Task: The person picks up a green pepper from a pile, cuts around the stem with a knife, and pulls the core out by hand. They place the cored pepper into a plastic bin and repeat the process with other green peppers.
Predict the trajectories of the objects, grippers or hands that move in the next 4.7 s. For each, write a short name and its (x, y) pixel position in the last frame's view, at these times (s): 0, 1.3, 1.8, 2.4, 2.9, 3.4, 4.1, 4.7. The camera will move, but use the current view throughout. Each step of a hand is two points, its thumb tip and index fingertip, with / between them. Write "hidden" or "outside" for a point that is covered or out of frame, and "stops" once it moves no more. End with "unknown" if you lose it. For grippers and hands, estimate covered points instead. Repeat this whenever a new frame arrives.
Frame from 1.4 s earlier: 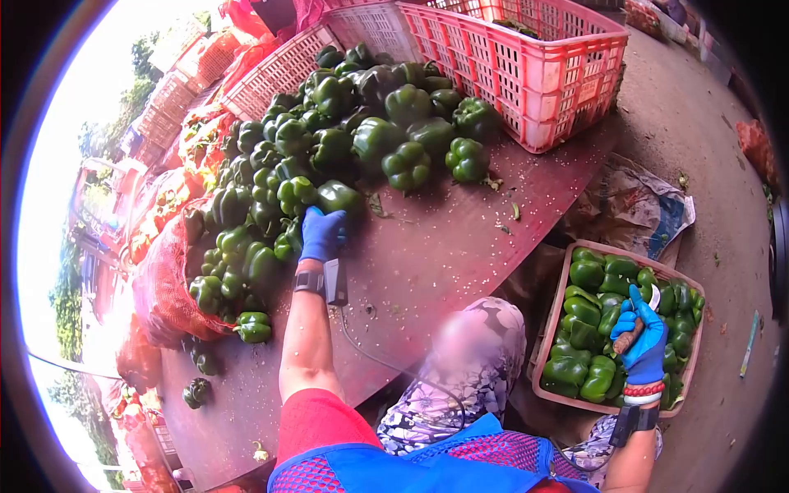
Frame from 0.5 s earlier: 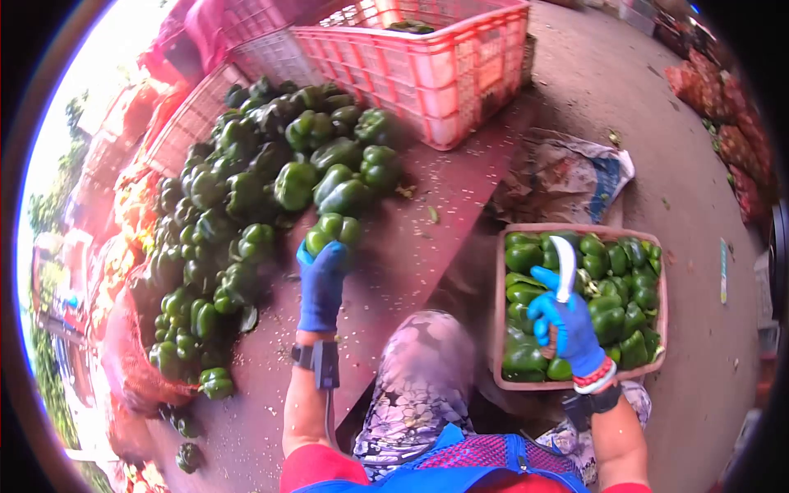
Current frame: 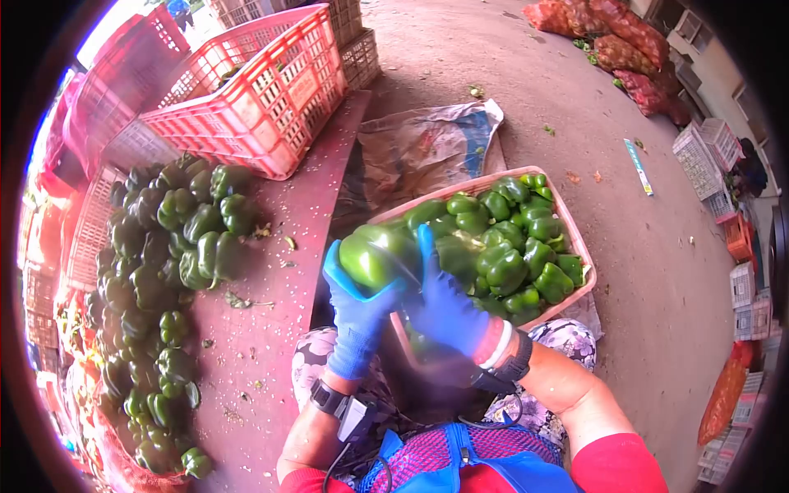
curved knife with wooden handle: (413, 281) hidden (452, 261) (483, 264) (503, 260) (515, 253) (501, 195) (505, 189)
green bell pepper: (376, 256) (329, 234) (438, 275) (436, 280) (438, 267) (383, 233) (373, 242) (394, 246)
left hand: (397, 282)/(341, 244) (318, 254)/(325, 224) (442, 303)/(424, 241) (413, 284)/(436, 242) (387, 253)/(424, 232) (338, 220)/(370, 205) (340, 226)/(369, 216) (366, 230)/(393, 223)
right hand: (402, 292)/(428, 227) (423, 289)/(428, 249) (440, 316)/(434, 248) (472, 304)/(455, 245) (500, 288)/(468, 241) (511, 267)/(488, 233) (487, 192)/(508, 180) (489, 204)/(518, 193)

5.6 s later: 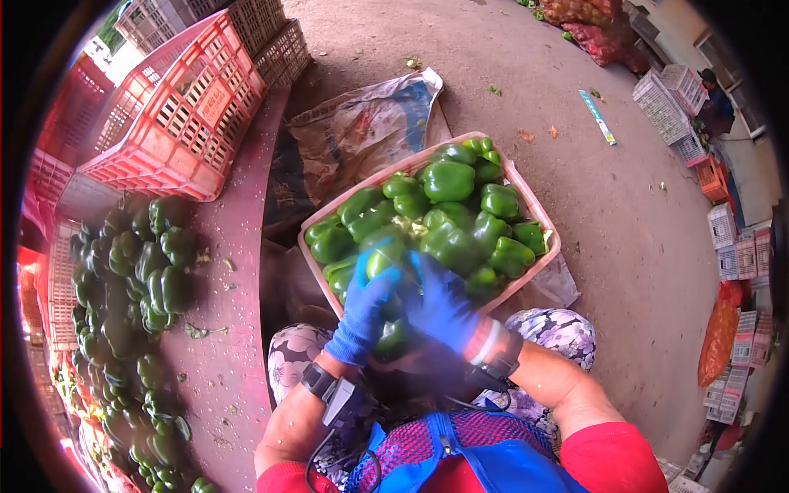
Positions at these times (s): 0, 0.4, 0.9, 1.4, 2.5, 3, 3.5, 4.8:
curved knife with wooden handle: (487, 206) (513, 228) (532, 221) (520, 220) (542, 235) (555, 224) (560, 222) (408, 244)
green bell pepper: (387, 259) (362, 189) (406, 189) (407, 185) hidden hidden (407, 184) (407, 184)
left hand: (387, 271)/(391, 249) (385, 188)/(360, 178) (413, 157)/(387, 164) (409, 156)/(388, 158) (431, 188)/(406, 157) (437, 167)/(418, 143) (490, 185)/(480, 159) (395, 266)/(395, 249)
right hand: (401, 283)/(412, 254) (484, 220)/(486, 215) (504, 218)/(508, 211) (505, 211)/(499, 215) (533, 214)/(521, 225) (546, 202)/(534, 211) (551, 205)/(538, 214) (393, 251)/(399, 246)

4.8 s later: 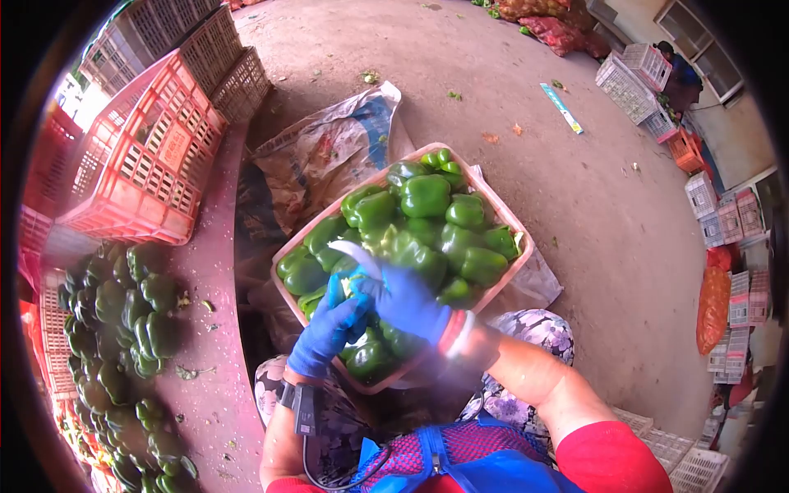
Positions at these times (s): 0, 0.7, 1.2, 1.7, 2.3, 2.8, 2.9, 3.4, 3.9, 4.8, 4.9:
curved knife with wooden handle: (372, 270) (371, 250) (408, 231) (426, 230) (359, 268) (323, 326) (336, 320) hidden hidden (471, 242) (473, 245)
green bell pepper: (164, 446) (164, 446) (164, 446) (164, 446) (160, 434) (289, 313) (299, 306) (307, 295) (329, 326) (465, 184) (467, 187)
left hand: (361, 294)/(361, 276) (324, 281)/(347, 263) (248, 368)/(266, 343) outside (154, 431)/(150, 426) (251, 311)/(277, 288) (262, 301)/(289, 281) (261, 300)/(285, 282) (323, 331)/(320, 304) (255, 273)/(275, 273) (287, 243)/(286, 250)
right hand: (358, 280)/(364, 273) (350, 280)/(354, 249) (388, 247)/(385, 244) (416, 214)/(403, 219) (347, 252)/(335, 259) (323, 325)/(301, 274) (339, 318)/(316, 264) (355, 292)/(350, 247) (333, 353)/(307, 303) (513, 178)/(429, 175) (515, 181)/(440, 178)

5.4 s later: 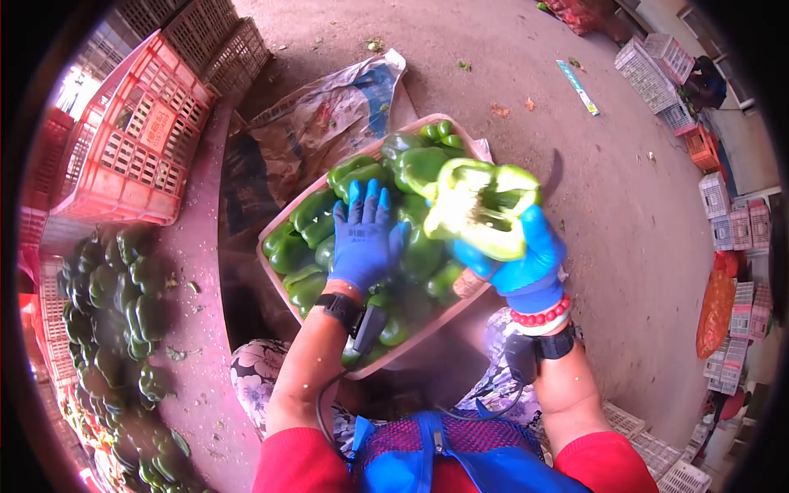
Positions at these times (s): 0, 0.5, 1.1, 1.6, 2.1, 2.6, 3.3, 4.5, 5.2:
curved knife with wooden handle: (508, 240) (447, 252) (384, 263) (448, 225) (368, 264) (369, 286) hidden (189, 391) (189, 404)
green bell pepper: (483, 207) (373, 261) (347, 241) (406, 226) (369, 280) (351, 290) (357, 288) hidden (361, 279)
left hand: (400, 230)/(381, 192) (369, 270)/(348, 234) (309, 248)/(309, 235) (228, 205)/(239, 220) (214, 212)/(224, 224) (211, 217)/(225, 212) (220, 333)/(217, 316) (202, 407)/(192, 403) (347, 227)/(328, 189)
right hand: (532, 202)/(475, 182) (371, 294)/(378, 229) (363, 230)/(343, 244) (396, 243)/(411, 201) (367, 293)/(360, 252) (353, 305)/(360, 281) (353, 305)/(363, 279) (219, 337)/(221, 328) (442, 150)/(448, 133)

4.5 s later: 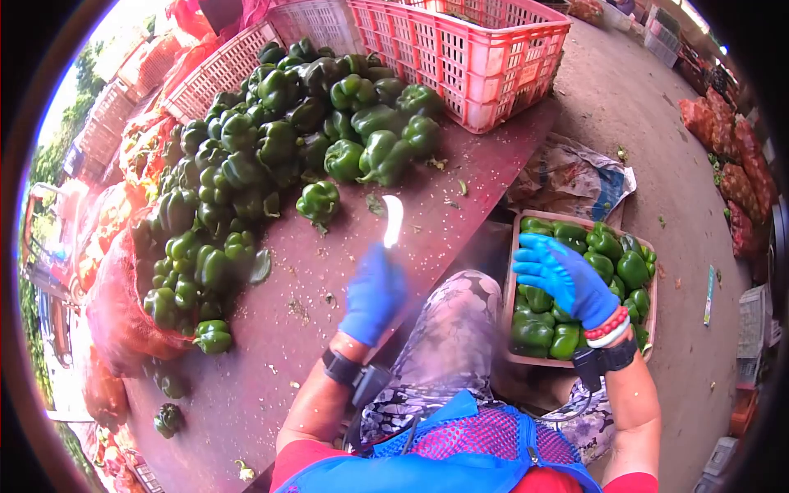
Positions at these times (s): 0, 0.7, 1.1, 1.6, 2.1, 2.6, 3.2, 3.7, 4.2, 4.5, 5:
curved knife with wooden handle: (388, 244) (336, 252) stops
left hand: (399, 267)/(388, 256) (606, 264)/(614, 236) (623, 263)/(619, 230) (616, 261)/(614, 226) (612, 260)/(614, 228) (616, 255)/(615, 229) (632, 280)/(638, 246) (638, 265)/(632, 226) (619, 265)/(607, 235) (620, 289)/(592, 273) (617, 284)/(583, 272)
right hand: (547, 247)/(525, 240) (658, 269)/(662, 263) (627, 247)/(630, 241) (619, 239)/(622, 237) (617, 239)/(621, 237) (617, 236)/(621, 234) (641, 256)/(642, 253) (637, 259)/(640, 252) (612, 246)/(602, 225) (605, 257)/(596, 234) (590, 261)/(588, 239)

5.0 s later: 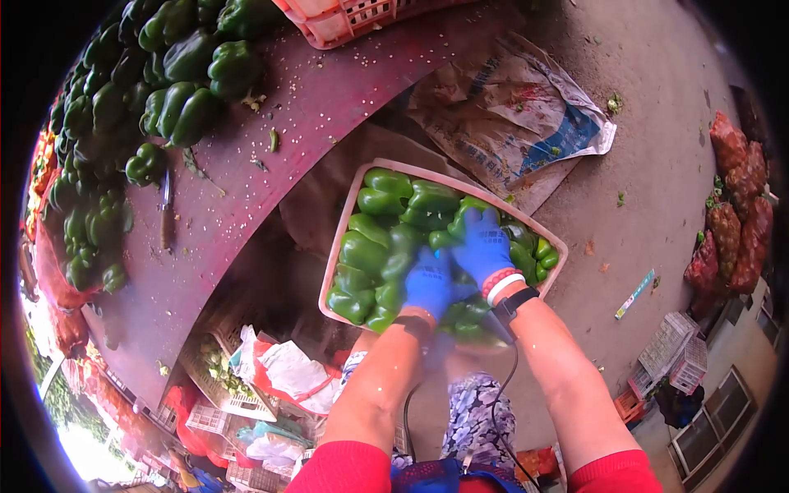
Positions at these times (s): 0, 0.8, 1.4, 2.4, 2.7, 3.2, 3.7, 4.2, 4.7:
left hand: (471, 292)/(441, 252) (411, 271)/(381, 226) (409, 261)/(383, 221) (418, 300)/(409, 281) (416, 316)/(402, 295) (394, 290)/(363, 278) (392, 294)/(362, 282) (483, 349)/(472, 333) (476, 336)/(468, 325)
right hand: (453, 247)/(468, 216) (377, 232)/(369, 198) (377, 226)/(369, 197) (418, 311)/(416, 285) (428, 351)/(430, 324) unknown

